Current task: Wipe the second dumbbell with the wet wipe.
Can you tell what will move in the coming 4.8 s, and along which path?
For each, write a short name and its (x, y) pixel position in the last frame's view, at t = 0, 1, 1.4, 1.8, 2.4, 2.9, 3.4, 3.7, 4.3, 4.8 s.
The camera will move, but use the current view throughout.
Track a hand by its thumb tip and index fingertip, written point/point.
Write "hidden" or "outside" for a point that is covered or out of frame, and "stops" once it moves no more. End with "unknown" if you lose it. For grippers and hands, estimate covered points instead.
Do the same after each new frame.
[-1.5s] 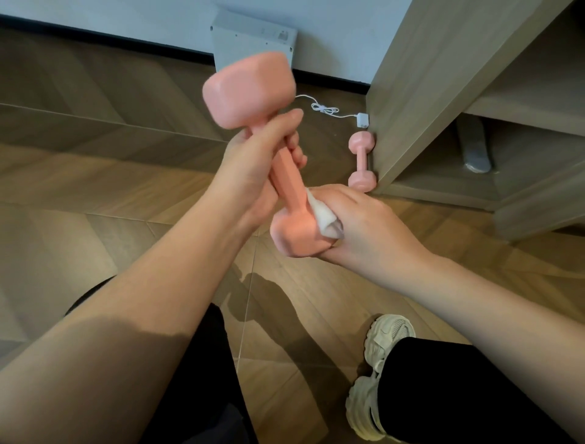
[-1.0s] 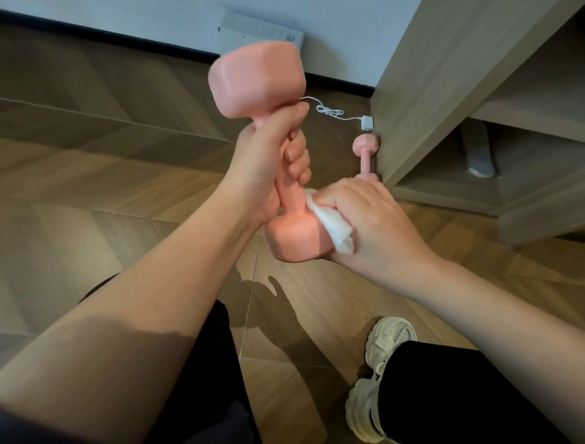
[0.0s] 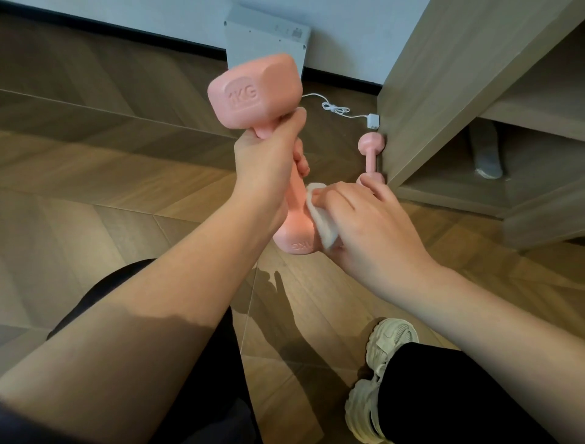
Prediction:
pink 1 kg dumbbell: (283, 162) (300, 165) (298, 156) (290, 164) (287, 174) (296, 179) (298, 178) (294, 184) (287, 191) (277, 181)
white wet wipe: (321, 216) (338, 220) (349, 211) (329, 219) (329, 225) (329, 234) (334, 220) (354, 198) (365, 170) (361, 170)
left hand: (305, 120)/(292, 135) (324, 126)/(317, 130) (323, 109)/(302, 132) (315, 121)/(301, 137) (306, 137)/(301, 142) (319, 135)/(311, 140) (318, 131)/(311, 140) (321, 146)/(312, 151) (322, 163)/(318, 156) (309, 140)/(300, 142)
right hand: (334, 243)/(318, 207) (330, 238)/(314, 214) (322, 233)/(331, 211) (335, 231)/(317, 207) (324, 247)/(304, 219) (311, 221)/(314, 209) (317, 222)/(314, 209) (360, 168)/(353, 199) (398, 141)/(385, 179) (388, 164)/(383, 169)

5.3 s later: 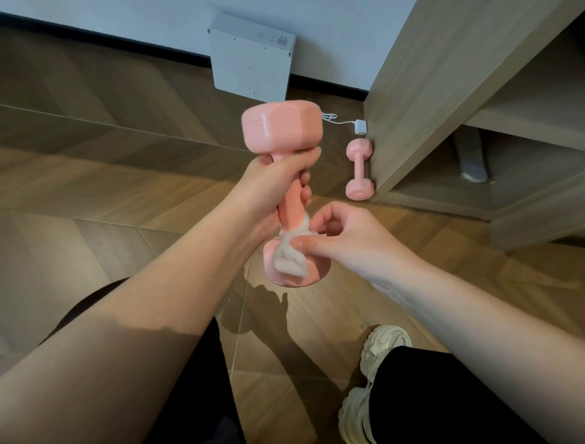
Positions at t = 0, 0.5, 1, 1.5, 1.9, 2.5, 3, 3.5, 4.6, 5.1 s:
pink 1 kg dumbbell: (290, 197) (318, 205) (329, 202) (314, 206) (305, 229) (334, 255) (332, 238) (340, 240) (355, 242) (356, 243)
white wet wipe: (292, 250) (303, 243) (311, 244) (307, 242) (309, 261) (346, 278) (355, 240) (355, 247) (375, 248) (373, 248)
left hand: (319, 154)/(309, 162) (333, 173)/(335, 174) (335, 169)/(347, 173) (339, 164)/(330, 168) (311, 138)/(307, 159) (309, 254)/(319, 201) (304, 225)/(290, 221) (310, 255)/(313, 202) (315, 275)/(330, 206) (325, 267)/(326, 205)
right hand: (289, 243)/(303, 233) (296, 243)/(295, 246) (306, 253)/(289, 250) (305, 247)/(301, 252) (302, 268)/(305, 278) (337, 292)/(343, 274) (341, 248)/(345, 237) (351, 257)/(361, 255) (359, 251)/(365, 244) (360, 248)/(368, 243)

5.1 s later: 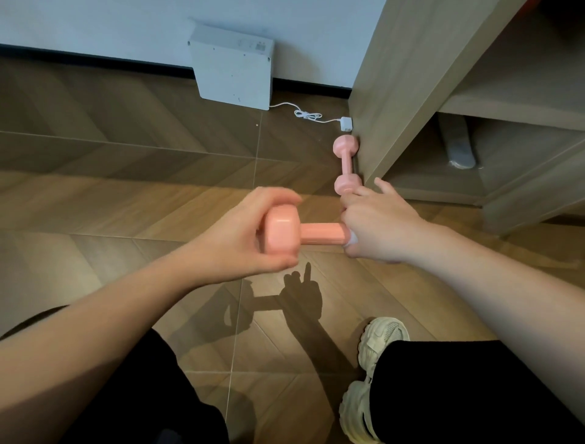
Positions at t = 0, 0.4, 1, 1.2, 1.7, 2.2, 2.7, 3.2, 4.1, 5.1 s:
pink 1 kg dumbbell: (331, 233) (329, 227) (324, 241) (324, 241) (328, 237) (335, 247) (332, 252) (326, 258) (321, 274) (329, 298)
white wet wipe: (352, 238) (341, 236) (334, 246) (334, 246) (334, 241) (334, 249) (328, 252) (322, 258) (311, 268) (310, 279)
left hand: (297, 257)/(296, 197) (287, 250)/(289, 181) (282, 222)/(285, 231) (282, 252)/(281, 190) (281, 200)/(290, 224) (291, 242)/(293, 206) (278, 268)/(296, 211) (290, 233)/(293, 229) (291, 236)/(282, 243) (294, 264)/(296, 252)
right hand: (338, 239)/(347, 233) (330, 236)/(343, 233) (324, 252)/(333, 245) (321, 254)/(331, 244) (322, 249)/(333, 242) (323, 259)/(333, 251) (319, 265)/(330, 258) (312, 274)/(316, 253) (307, 289)/(311, 281) (303, 306)/(306, 305)

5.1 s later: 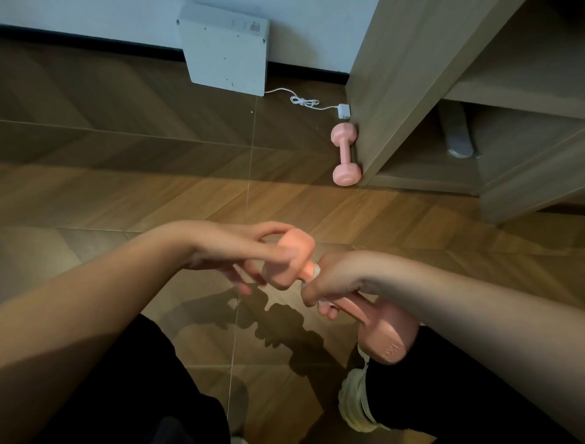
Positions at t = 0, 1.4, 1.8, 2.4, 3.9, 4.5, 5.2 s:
pink 1 kg dumbbell: (336, 293) (320, 292) (322, 301) (323, 286) (313, 265) (307, 242) (298, 223)
white wet wipe: (314, 274) (296, 278) (301, 290) (294, 275) (286, 246) (286, 218) (287, 222)
left hand: (301, 260)/(301, 246) (294, 238)/(281, 260) (270, 302)/(303, 243) (266, 284)/(292, 222) (295, 213)/(293, 201) (292, 181)/(288, 153) (284, 156)/(276, 138)
right hand: (309, 301)/(311, 300) (285, 276)/(286, 286) (292, 289)/(289, 296) (283, 270)/(288, 283) (275, 243)/(276, 251) (280, 203)/(267, 215) (277, 223)/(275, 231)

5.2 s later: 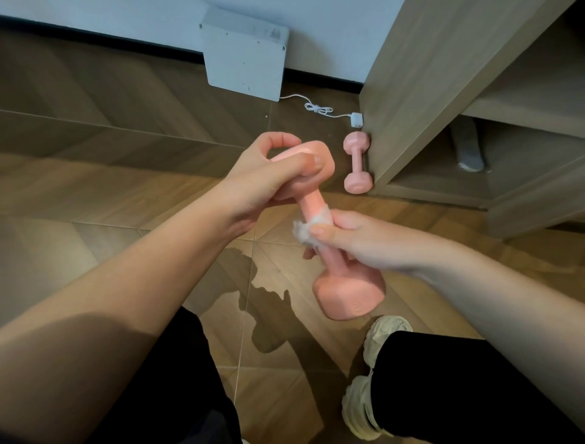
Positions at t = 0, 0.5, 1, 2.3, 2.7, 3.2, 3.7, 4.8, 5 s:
pink 1 kg dumbbell: (323, 232) (337, 246) (321, 232) (321, 230) (340, 244) (336, 234) (344, 254) (324, 225) (320, 222)
white wet wipe: (312, 230) (319, 218) (325, 275) (312, 219) (317, 238) (324, 244) (312, 236) (321, 262) (316, 259)
left hand: (315, 166)/(305, 147) (329, 168)/(330, 137) (311, 165)/(310, 131) (306, 164)/(298, 146) (333, 173)/(330, 162) (330, 160)/(315, 137) (340, 181)/(333, 180) (313, 160)/(303, 134) (308, 162)/(297, 125)
right hand: (303, 230)/(298, 238) (326, 202)/(291, 214) (336, 285)/(318, 277) (363, 207)/(344, 204) (311, 217)/(309, 235) (313, 255)/(312, 264) (303, 231)/(309, 244) (323, 265)/(308, 264) (314, 270)/(305, 264)

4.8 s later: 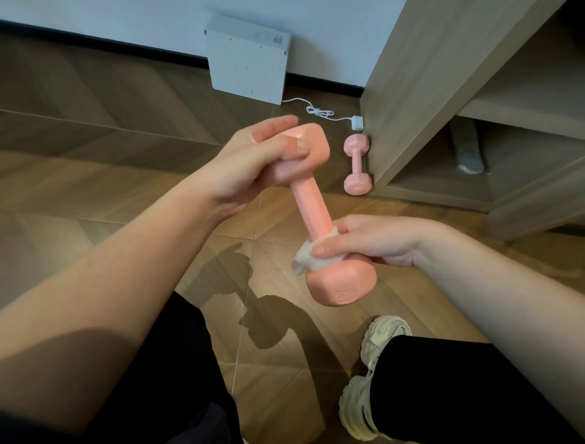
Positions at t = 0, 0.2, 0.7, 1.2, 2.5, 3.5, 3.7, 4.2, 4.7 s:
pink 1 kg dumbbell: (316, 217) (313, 214) (314, 221) (327, 231) (351, 235) (357, 199) (362, 178) (367, 155) (348, 169)
white wet wipe: (314, 254) (309, 251) (323, 249) (343, 243) (350, 242) (340, 195) (348, 172) (352, 144) (354, 145)
left hand: (304, 152)/(298, 130) (299, 153)/(292, 122) (296, 193)/(301, 162) (285, 232)/(293, 188) (323, 222)/(307, 220) (306, 209)/(311, 241) (329, 193)/(347, 225) (341, 187)/(339, 194) (321, 185)/(324, 190)
right hand: (315, 256)/(302, 256) (308, 261)/(300, 256) (311, 250)/(334, 249) (328, 249)/(343, 240) (340, 244)/(348, 237) (330, 197)/(338, 202) (333, 171)/(341, 168) (342, 135)/(355, 144) (360, 155)/(352, 150)

